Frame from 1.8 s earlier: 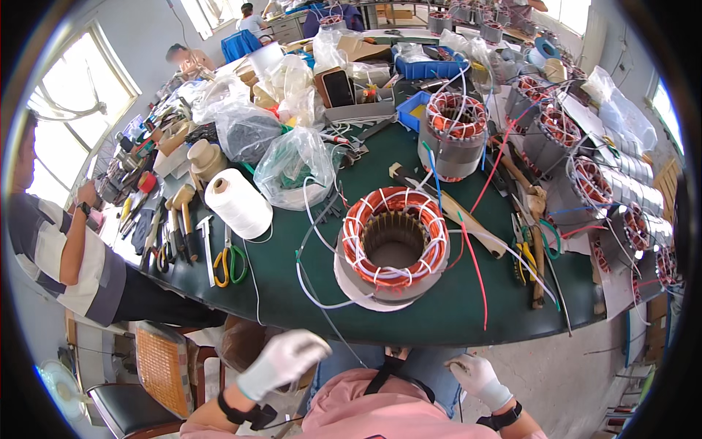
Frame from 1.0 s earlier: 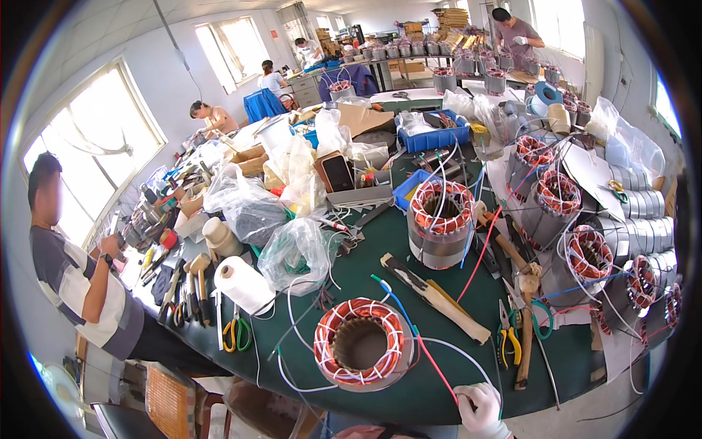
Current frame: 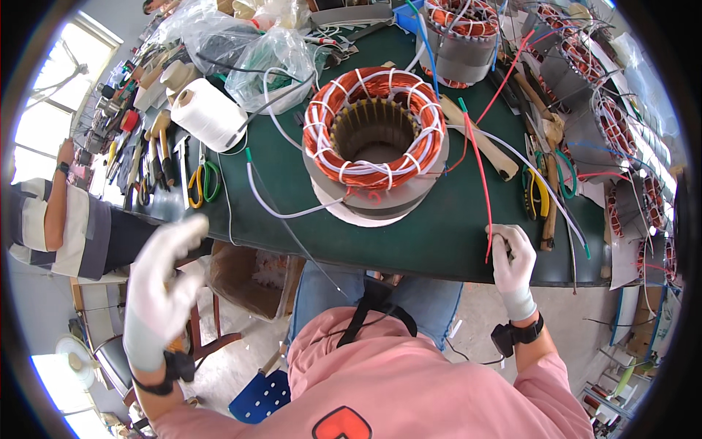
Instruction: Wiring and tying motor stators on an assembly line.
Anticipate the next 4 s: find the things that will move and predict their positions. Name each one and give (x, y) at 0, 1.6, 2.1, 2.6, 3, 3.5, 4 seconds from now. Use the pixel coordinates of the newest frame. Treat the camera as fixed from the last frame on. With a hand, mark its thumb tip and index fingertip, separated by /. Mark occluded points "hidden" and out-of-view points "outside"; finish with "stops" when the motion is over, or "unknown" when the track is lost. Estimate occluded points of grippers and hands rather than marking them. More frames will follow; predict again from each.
dark tape finger guard: hidden hidden outside (513, 377) (526, 380) (545, 384) (565, 387)
right hand: (499, 237)/(492, 228) (539, 304)/(534, 295) unknown

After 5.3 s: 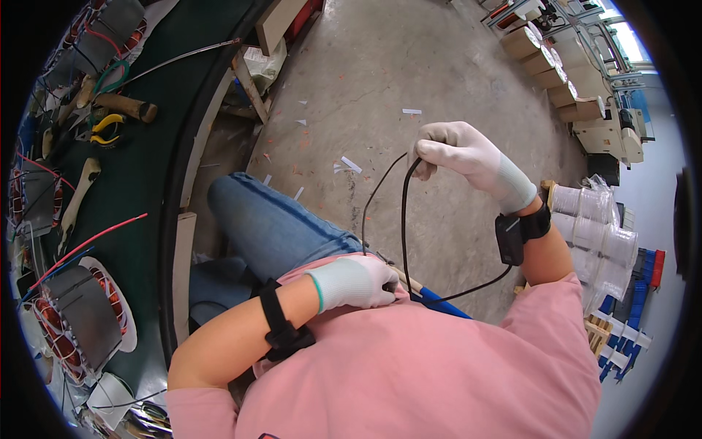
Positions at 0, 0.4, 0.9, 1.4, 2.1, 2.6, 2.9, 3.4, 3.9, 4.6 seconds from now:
dark tape finger guard: hidden (352, 154) hidden hidden hidden hidden (331, 229) hidden hidden hidden
left hand: (388, 299)/(389, 293) (375, 155)/(371, 144) (353, 277)/(359, 269) (365, 249)/(366, 240) (369, 231)/(366, 233) (305, 203)/(317, 188) (339, 226)/(341, 209) (334, 232)/(336, 217) (342, 302)/(339, 293) (334, 289)/(330, 283)
right hand: (415, 144)/(418, 165) (390, 226)/(407, 253) (402, 147)/(419, 188) (397, 170)/(398, 190) (340, 168)/(347, 196) (520, 108)/(505, 102) (409, 194)/(353, 101) (411, 205)/(378, 252) (400, 262)/(390, 256) (387, 306)/(379, 287)

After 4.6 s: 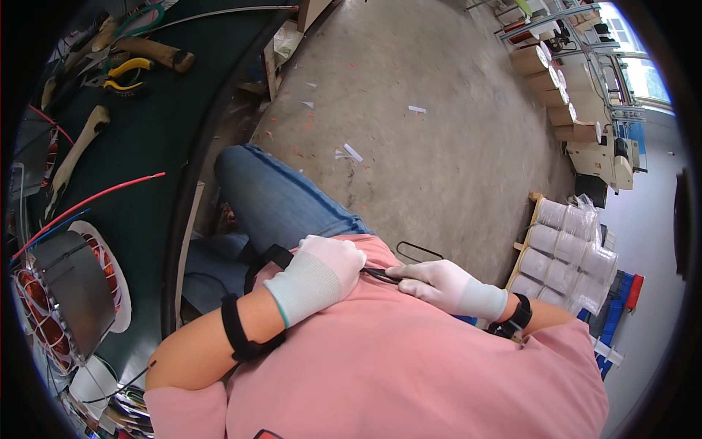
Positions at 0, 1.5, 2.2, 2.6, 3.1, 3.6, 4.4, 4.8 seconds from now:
dark tape finger guard: hidden hidden (208, 289) (211, 336) (230, 315) (254, 290) (257, 289) (237, 355)
left hand: (347, 272)/(341, 266) (371, 265)/(361, 266) (220, 298)/(200, 265) (227, 341)/(193, 331) (230, 322)/(201, 311) (247, 404)/(246, 403) (282, 362)/(282, 357) (269, 362)/(269, 360)
right hand: (402, 290)/(391, 273) (383, 265)/(395, 254) (239, 274)/(229, 254) (201, 318)/(198, 304) (215, 312)/(199, 293) (240, 291)/(232, 275) (242, 277)/(230, 282) (218, 350)/(236, 351)

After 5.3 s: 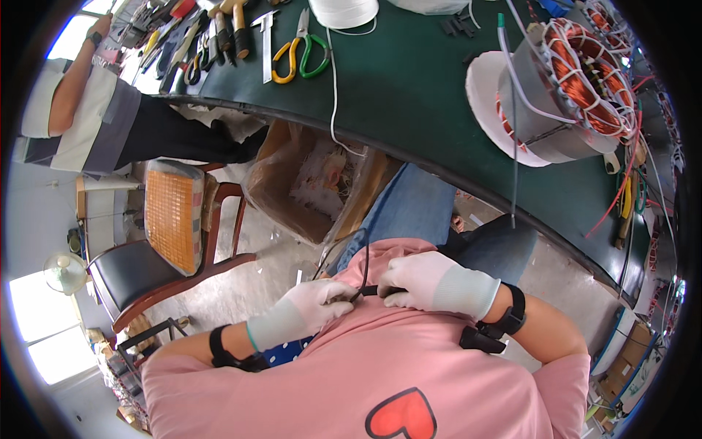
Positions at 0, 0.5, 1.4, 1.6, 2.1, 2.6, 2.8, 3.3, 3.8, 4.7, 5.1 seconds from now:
dark tape finger guard: hidden hidden hidden hidden (588, 275) (548, 254) (545, 272) (544, 248) (547, 251) (535, 262) (548, 247)
left hand: (348, 313)/(353, 301) (378, 290)/(388, 274) (351, 282)/(353, 271) (312, 318)/(324, 312) (556, 279)/(597, 259) (530, 263)/(579, 239) (523, 264)/(556, 249) (523, 248)/(536, 241) (524, 258)/(540, 238) (525, 269)/(554, 247) (532, 258)/(553, 239)
right hand: (392, 301)/(390, 295) (405, 269)/(407, 261) (394, 280)/(384, 267) (489, 291)/(458, 247) (596, 292)/(611, 233) (534, 275)/(558, 252) (535, 289)/(552, 261) (537, 263)/(559, 238) (548, 270)/(563, 264) (543, 279)/(558, 273) (520, 308)/(529, 296)

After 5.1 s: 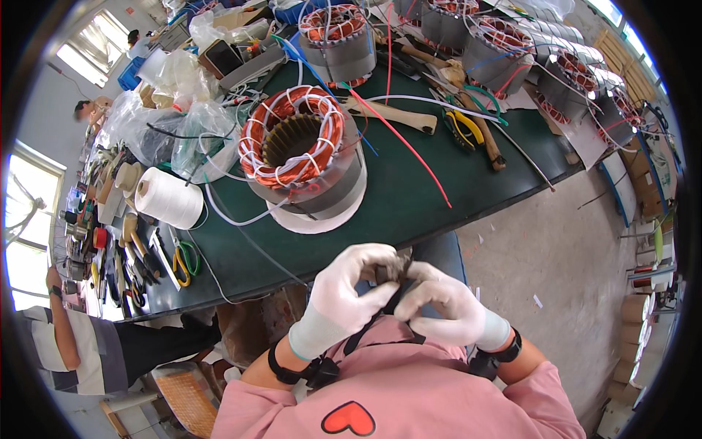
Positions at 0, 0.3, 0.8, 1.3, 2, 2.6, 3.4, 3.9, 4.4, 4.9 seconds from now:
dark tape finger guard: (393, 269) (410, 295) hidden hidden hidden hidden hidden hidden hidden hidden
short white string: hidden hidden hidden hidden hidden (246, 102) (258, 291) (258, 335) (259, 358) hidden
left hand: (390, 286)/(391, 261) (409, 305)/(418, 276) (439, 309)/(429, 288) (435, 333)/(441, 305) (234, 141)/(237, 136) (247, 117)/(242, 118) (277, 373)/(269, 369) (305, 336)/(295, 329) (207, 375)/(204, 379) (205, 273)/(182, 257)
right hand: (415, 325)/(403, 316) (443, 332)/(432, 330) (424, 368)/(408, 368) (424, 367)/(402, 377) (391, 236)/(382, 236) (381, 246)/(374, 238) (317, 372)/(277, 341) (308, 336)/(303, 328) (309, 333)/(311, 331) (379, 321)/(376, 319)

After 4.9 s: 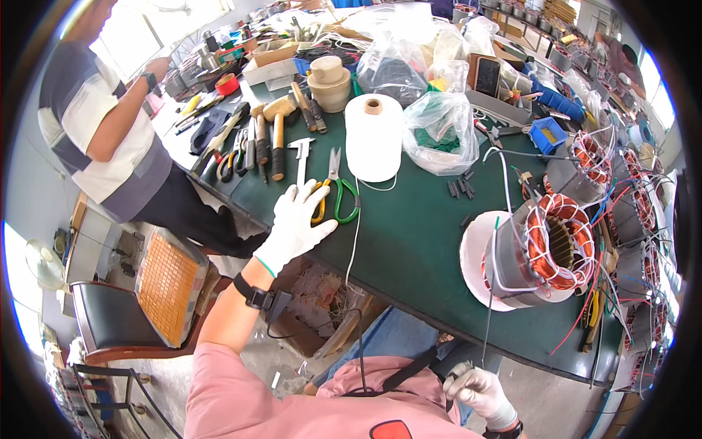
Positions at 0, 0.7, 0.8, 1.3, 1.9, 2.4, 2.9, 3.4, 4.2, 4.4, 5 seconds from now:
white thread spool: (374, 137) (374, 137) (374, 137) (385, 193) (341, 139) stops
yellow and green scissors: (333, 192) (302, 163) (301, 165) (298, 173) stops
steel caliper: (302, 162) (295, 147) (294, 149) (291, 159) (291, 159) (291, 159) (291, 159) (291, 159) hidden hidden hidden
thin metal lacing needle: hidden hidden hidden hidden hidden (414, 359) (493, 361) (474, 373) (454, 383) (460, 380) (468, 380)
left hand: (327, 222)/(321, 189) (330, 187)/(327, 160) (355, 159)/(337, 113) (378, 186)/(375, 126) (349, 131)/(322, 88) (363, 275)/(355, 271) (417, 391)/(407, 386) (425, 394)/(445, 386) (449, 373)/(454, 367) (450, 372)/(456, 368) (456, 387)/(464, 378)
right hand: (461, 396)/(454, 391) (456, 407)/(454, 406) (452, 406)/(449, 405) (448, 405)/(445, 405) (441, 404)/(436, 405) (423, 374)/(415, 381) (514, 386)/(495, 390) (442, 394)/(437, 400) (459, 400)/(466, 353) (457, 388)/(458, 363) (472, 381)/(472, 375)

